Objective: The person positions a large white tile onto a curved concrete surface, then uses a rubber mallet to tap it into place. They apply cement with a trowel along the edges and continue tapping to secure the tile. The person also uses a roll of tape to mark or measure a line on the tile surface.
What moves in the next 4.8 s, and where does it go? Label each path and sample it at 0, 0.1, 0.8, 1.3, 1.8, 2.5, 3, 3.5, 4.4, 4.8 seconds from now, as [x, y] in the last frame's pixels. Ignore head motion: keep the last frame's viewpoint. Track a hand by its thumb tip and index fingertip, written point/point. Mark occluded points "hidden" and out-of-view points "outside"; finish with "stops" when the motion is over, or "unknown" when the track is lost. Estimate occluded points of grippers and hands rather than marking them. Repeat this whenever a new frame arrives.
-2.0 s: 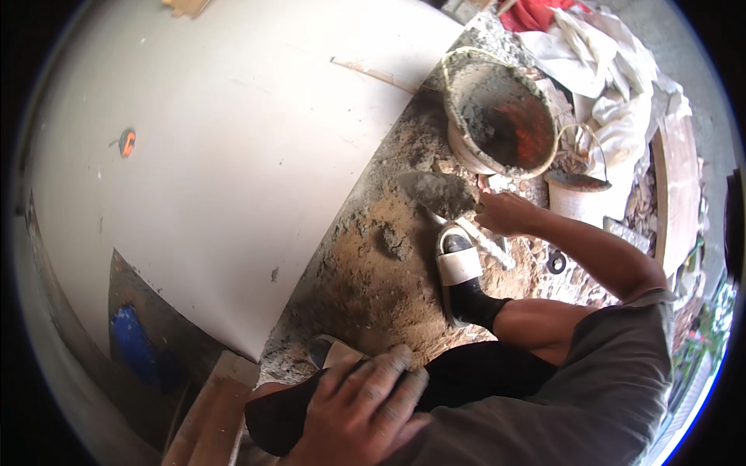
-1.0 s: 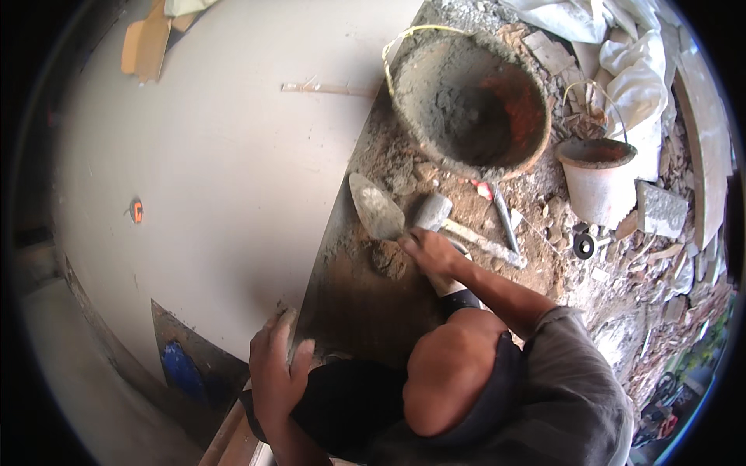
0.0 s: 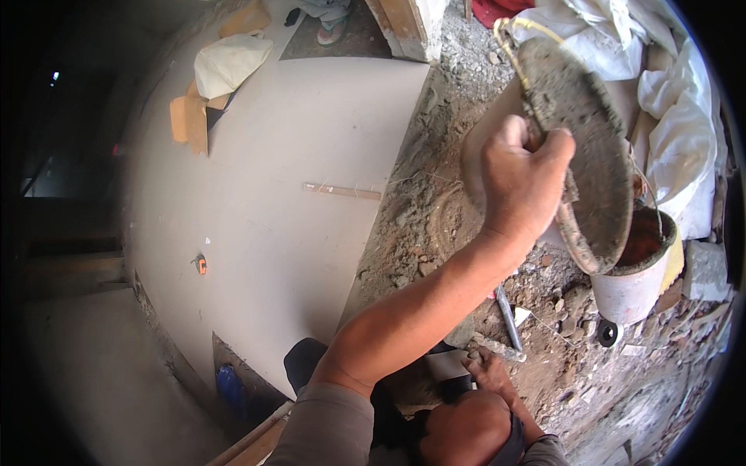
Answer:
pointed trowel with wooden handle: [464, 343] [464, 336] [461, 307] [455, 141] [429, 182] [420, 201] [398, 252] [392, 261] [411, 275] [418, 212]
large mortar bucket with yellow handle: [554, 157] [570, 132] [545, 118] [545, 118] [545, 118] [545, 118] [545, 118] hidden hidden hidden
wooden stick with string: [342, 190] [342, 190] [343, 196] [375, 358] [367, 364] [358, 371] [362, 370] [358, 379] [379, 149] [352, 144]
left hand: [563, 142]/[552, 152] [549, 131]/[543, 148] [360, 213]/[365, 193] [401, 366]/[405, 361] [393, 371]/[397, 364] [382, 373]/[386, 365] [381, 371]/[384, 365] [374, 381]/[378, 375] [371, 170]/[375, 142] [348, 164]/[345, 139]
right hand: [464, 360]/[473, 354] [462, 353]/[471, 346] [464, 337]/[470, 333] [458, 142]/[466, 150] [426, 193]/[437, 196] [423, 209]/[426, 212] [398, 266]/[404, 269] [391, 274]/[396, 279] [417, 284]/[424, 294] [414, 228]/[423, 230]

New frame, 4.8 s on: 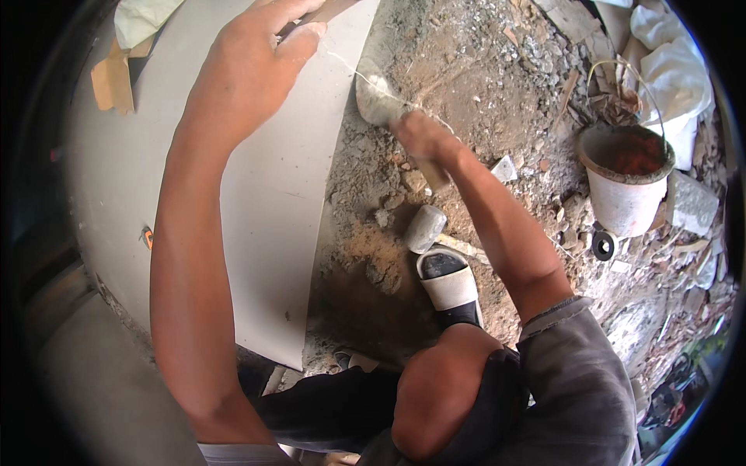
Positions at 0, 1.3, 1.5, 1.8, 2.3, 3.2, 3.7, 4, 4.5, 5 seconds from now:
pointed trowel with wooden handle: [390, 114] [371, 224] [402, 226] [422, 265] [391, 206] [379, 183] [377, 131] [374, 142] [393, 98] [417, 161]
wooden stick with string: [317, 14] [337, 65] [337, 65] [337, 65] [337, 65] [337, 65] [337, 65] [337, 65] hidden hidden
left hand: [318, 26]/[309, 3] [245, 309]/[225, 298] [241, 303]/[219, 291] [242, 295]/[223, 282] [233, 316]/[215, 306] [260, 339]/[246, 331] [258, 340]/[245, 333] [264, 340]/[251, 333] [257, 325]/[244, 316] [220, 276]/[208, 266]
right hand: [389, 132]/[398, 136] [382, 251]/[381, 236] [422, 253]/[420, 240] [448, 277]/[460, 262] [412, 212]/[427, 194] [391, 173]/[419, 160] [387, 121]/[411, 104] [385, 127]/[405, 113] [404, 86]/[432, 78] [426, 171]/[438, 168]

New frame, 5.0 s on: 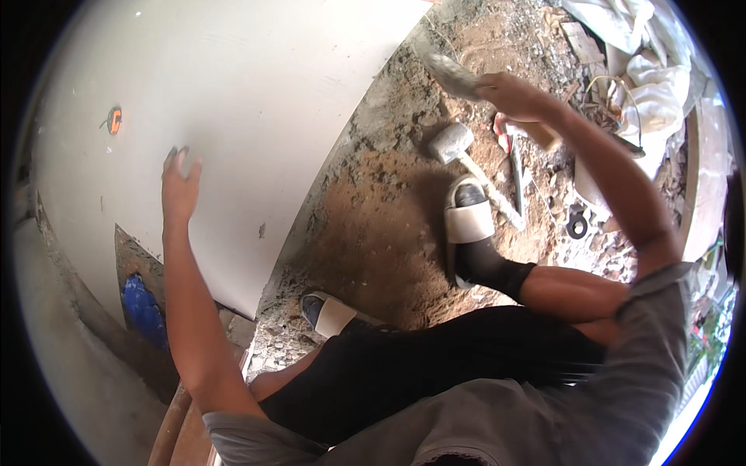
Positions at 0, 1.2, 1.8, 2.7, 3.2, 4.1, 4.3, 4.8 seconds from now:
pointed trowel with wooden handle: [467, 85] [364, 178] [374, 187] [315, 241] [378, 251] [322, 230] [323, 219] [314, 273]
left hand: [196, 159]/[183, 148] [198, 154]/[191, 147] [201, 153]/[194, 146] [193, 169]/[187, 164] [184, 169]/[175, 164] [170, 194]/[162, 190] stops
right hand: [478, 92]/[479, 99] [365, 199]/[365, 191] [375, 213]/[374, 204] [314, 268]/[317, 259] [400, 264]/[415, 256] [347, 242]/[360, 232] [352, 227]/[367, 219] [330, 281]/[337, 265]

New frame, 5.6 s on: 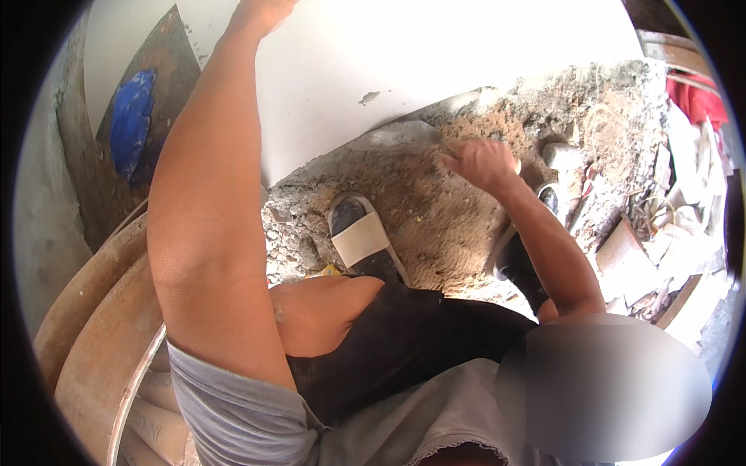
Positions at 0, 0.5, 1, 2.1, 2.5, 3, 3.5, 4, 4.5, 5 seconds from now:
pointed trowel with wooden handle: [420, 136] [501, 112] [446, 129] [355, 174] [460, 124] [576, 124] [544, 97] [612, 114] [643, 90] [645, 90]
left hand: outside outside [297, 2]/outside [235, 33]/[215, 28] [252, 17]/[232, 10] outside [308, 57]/[289, 41] [425, 48]/[420, 21] [507, 38]/[497, 5] [514, 38]/[501, 5]
right hand: [442, 159]/[451, 144] [525, 130]/[539, 141] [464, 152]/[473, 149] [381, 188]/[395, 183] [487, 145]/[499, 149] [597, 142]/[600, 145] [559, 113]/[558, 113] [630, 132]/[623, 143] [644, 94]/[635, 96] [648, 96]/[641, 100]

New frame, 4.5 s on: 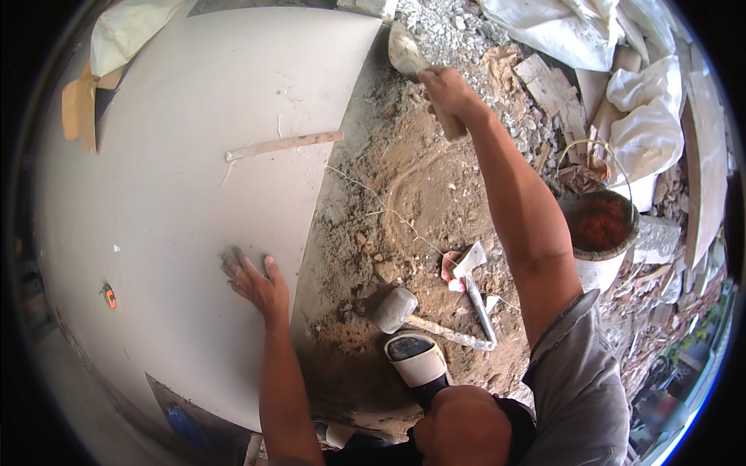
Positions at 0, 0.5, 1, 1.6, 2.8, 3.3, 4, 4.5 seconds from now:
pointed trowel with wooden handle: [417, 68] [420, 64] [391, 106] [381, 146] [447, 228] [437, 215] [531, 249] [444, 250]
wooden stick with string: [284, 144] [284, 144] [284, 144] [284, 144] [284, 144] [253, 186] [255, 193] [255, 193]
left hand: [268, 259]/[233, 250] [268, 261]/[232, 254] [269, 260]/[232, 254] [246, 336]/[221, 336] [301, 208]/[284, 177] [279, 229]/[266, 222] [406, 335]/[394, 331] [446, 315]/[444, 316]
right hand: [421, 75]/[421, 87] [427, 67]/[432, 78] [388, 125]/[399, 132] [385, 161]/[384, 167] [458, 262]/[447, 255] [453, 247]/[447, 257] [523, 285]/[513, 280] [476, 287]/[467, 278]

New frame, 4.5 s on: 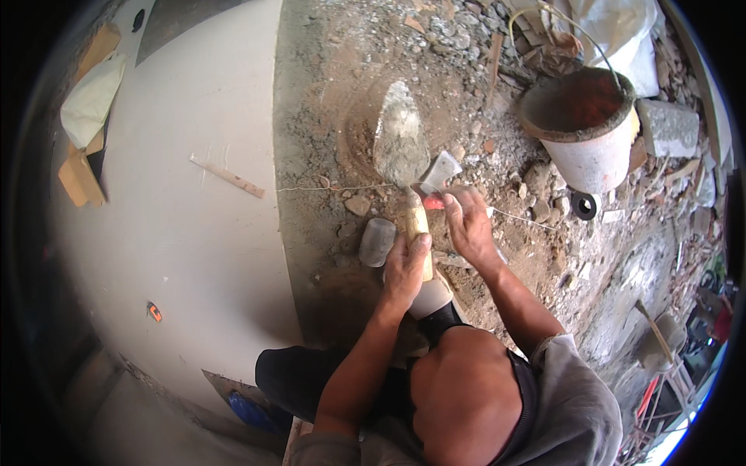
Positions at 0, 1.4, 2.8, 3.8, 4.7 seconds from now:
pointed trowel with wooden handle: [404, 169] [321, 214] [325, 200] [347, 216] [413, 141]
small hatchet with metal handle: [456, 198] [378, 206] [384, 194] [400, 185] [470, 165]
left hand: [422, 236]/[427, 239] [329, 251]/[344, 262] [335, 245]/[352, 252] [335, 274]/[318, 255] [325, 218]/[311, 211]
right hand: [449, 200]/[444, 193] [347, 224]/[372, 203] [360, 193]/[389, 181] [368, 195]/[398, 182] [418, 191]/[425, 184]

